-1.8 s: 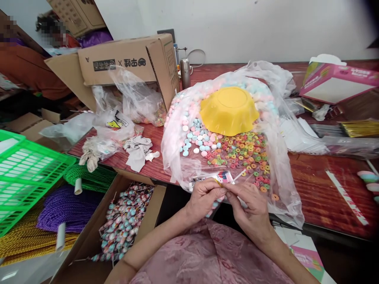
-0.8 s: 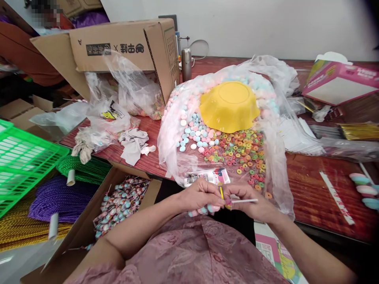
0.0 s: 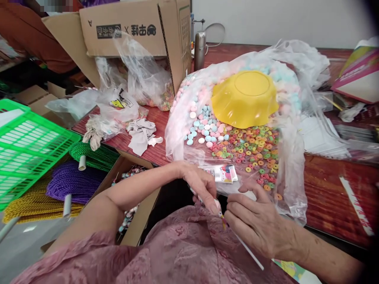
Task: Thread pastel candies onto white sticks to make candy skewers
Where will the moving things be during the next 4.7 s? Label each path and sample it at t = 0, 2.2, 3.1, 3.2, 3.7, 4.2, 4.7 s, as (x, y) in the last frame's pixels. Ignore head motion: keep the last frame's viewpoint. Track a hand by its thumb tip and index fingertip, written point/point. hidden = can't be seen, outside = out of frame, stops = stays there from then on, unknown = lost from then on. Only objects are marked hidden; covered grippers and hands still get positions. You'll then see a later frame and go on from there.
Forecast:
pastel candy skewer: hidden outside (357, 180) (351, 176) (227, 154) (242, 156) (250, 168)
clear printed candy wrapper: hidden (217, 172) (220, 174) (220, 173) (224, 178) (219, 173) (217, 172)
left hand: (231, 207)/(224, 205) (214, 178)/(222, 179) (213, 173)/(214, 177) (214, 173)/(212, 175) (228, 178)/(224, 179) (213, 174)/(214, 176) (209, 170)/(205, 171)
right hand: (231, 218)/(226, 223) outside unknown

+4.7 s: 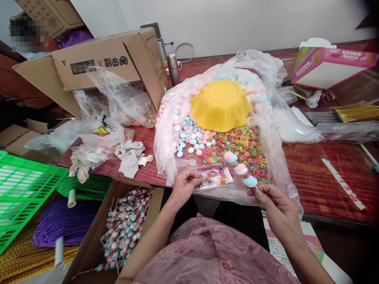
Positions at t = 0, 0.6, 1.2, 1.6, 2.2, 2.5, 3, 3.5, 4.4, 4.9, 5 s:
pastel candy skewer: (240, 169) (235, 181) (242, 178) (235, 185) (230, 187) (224, 185) (223, 186) (226, 191) (216, 193) (211, 193) (215, 195)
clear printed candy wrapper: (210, 180) (209, 181) (212, 182) (210, 180) (210, 183) (210, 183) (212, 185) (214, 190) (212, 193) (213, 192) (218, 194)
left hand: (202, 179)/(199, 181) (203, 181)/(198, 183) (206, 180)/(200, 182) (205, 180)/(200, 182) (206, 184)/(204, 188) (206, 184)/(204, 188) (208, 187)/(207, 191) (221, 210)/(212, 177) (217, 197)/(212, 192) (223, 203)/(212, 191) (228, 207)/(218, 194)
right hand: (257, 191)/(253, 193) (269, 197)/(258, 192) (280, 195)/(273, 190) (269, 200)/(260, 197) (269, 194)/(256, 192) (261, 193)/(245, 190) (263, 193)/(246, 190) (271, 194)/(251, 191) (252, 196)/(245, 203) (251, 192)/(242, 191) (248, 192)/(241, 196)

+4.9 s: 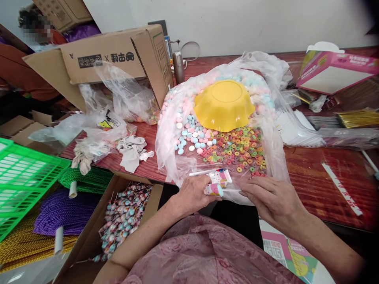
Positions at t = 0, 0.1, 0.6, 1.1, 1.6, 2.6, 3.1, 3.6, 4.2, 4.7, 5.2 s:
pastel candy skewer: (210, 190) (213, 192) (212, 198) (218, 186) (229, 189) (232, 191) (237, 210) (239, 198) (229, 192) (217, 186) (216, 187)
clear printed candy wrapper: (211, 190) (216, 192) (210, 198) (220, 185) (229, 189) (232, 191) (235, 212) (239, 199) (228, 195) (217, 183) (216, 185)
gold twist tie: hidden hidden hidden hidden hidden hidden hidden hidden (316, 162) (222, 179) (222, 182)
left hand: (220, 201)/(210, 189) (226, 205)/(216, 192) (223, 192)/(225, 193) (226, 175)/(224, 175) (226, 182)/(234, 183) (241, 199)/(230, 208) (255, 209)/(245, 218) (250, 192)/(241, 202) (240, 181)/(234, 190) (219, 179)/(224, 185) (220, 186)/(223, 195)
right hand: (248, 191)/(240, 189) (246, 191)/(239, 194) (244, 185)/(237, 191) (237, 176)/(237, 169) (232, 178)/(228, 177) (236, 194)/(240, 204) (255, 207)/(254, 211) (297, 152)/(291, 156) (321, 162)/(318, 167) (224, 181)/(219, 179) (222, 183)/(213, 180)

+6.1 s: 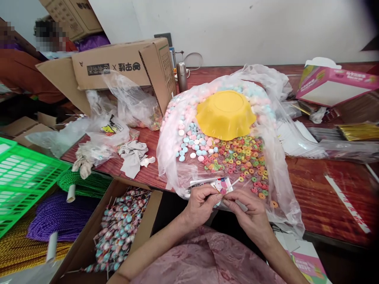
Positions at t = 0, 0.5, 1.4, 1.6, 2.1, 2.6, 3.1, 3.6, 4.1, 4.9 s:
pastel candy skewer: (219, 199) (212, 221) (211, 221) (211, 209) (212, 187) (163, 212) hidden hidden hidden hidden
pastel candy skewer: outside outside outside outside outside outside outside outside outside (219, 166)
clear printed candy wrapper: (220, 196) (209, 221) (211, 221) (211, 209) (212, 187) (163, 212) hidden hidden hidden hidden
clear printed candy wrapper: hidden hidden hidden hidden hidden (225, 188) (225, 188) (225, 188) (220, 183) (216, 185)
gold twist tie: (223, 198) (224, 210) (221, 228) (207, 225) (185, 219) (169, 215) hidden hidden hidden hidden
left hand: (224, 195)/(224, 203) (228, 219)/(226, 219) (213, 231)/(205, 212) (227, 203)/(223, 211) (218, 196)/(220, 176) (153, 209)/(160, 205) (190, 201)/(191, 194) (208, 190)/(214, 192) (206, 190)/(210, 188) (214, 187)/(216, 193)
right hand: (227, 200)/(224, 201) (235, 214)/(228, 220) (235, 235)/(225, 236) (234, 184)/(235, 193) (217, 188)/(214, 193) (175, 219)/(176, 223) (287, 202)/(280, 197) outside (318, 202)/(319, 201) (225, 187)/(224, 186)

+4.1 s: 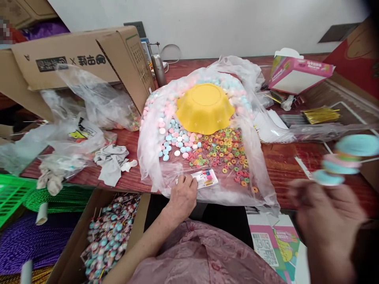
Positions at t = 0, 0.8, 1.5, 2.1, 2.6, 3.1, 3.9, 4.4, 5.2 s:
pastel candy skewer: (342, 163) (200, 162) (226, 167) (217, 181) (216, 184) (210, 186) (205, 189) (204, 193) (202, 193)
clear printed candy wrapper: (202, 179) (197, 183) (197, 184) (192, 187) (193, 187) (194, 189) (200, 189) (201, 195) (198, 194)
left hand: (192, 187)/(195, 184) (199, 183)/(201, 188) (192, 183)/(193, 187) (194, 183)/(192, 184) (194, 185)/(195, 188) (194, 187)/(195, 186) (207, 191)/(201, 188) (218, 210)/(213, 196) (216, 200)/(204, 192)
right hand: (287, 184)/(288, 182) (209, 182)/(208, 181) (234, 185)/(232, 180) (252, 189)/(242, 185) (249, 189)/(241, 186) (245, 188)/(235, 186) (239, 188)/(225, 188) (231, 189)/(222, 192) (245, 196)/(228, 194)

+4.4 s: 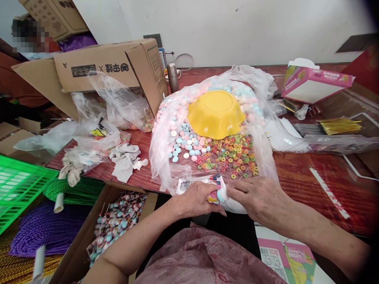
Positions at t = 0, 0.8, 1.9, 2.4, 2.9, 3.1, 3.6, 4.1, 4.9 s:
pastel candy skewer: (214, 195) (213, 194) (213, 200) (217, 209) (216, 208) (215, 206) (213, 208) (214, 206) (210, 208)
clear printed candy wrapper: (212, 196) (210, 194) (211, 201) (214, 211) (214, 209) (213, 207) (211, 207) (214, 206) (210, 208)
left hand: (227, 215)/(222, 200) (225, 204)/(213, 195) (226, 220)/(217, 205) (232, 247)/(214, 220) (233, 231)/(225, 215) (229, 229)/(223, 213) (222, 216)/(217, 213) (235, 224)/(228, 211) (222, 190)/(220, 195)
right hand: (241, 194)/(232, 196) (257, 202)/(238, 199) (240, 196)/(232, 199) (243, 202)/(235, 206) (245, 203)/(235, 206) (243, 199)/(234, 201) (240, 221)/(231, 223) (230, 201)/(227, 201) (233, 186)/(224, 187)

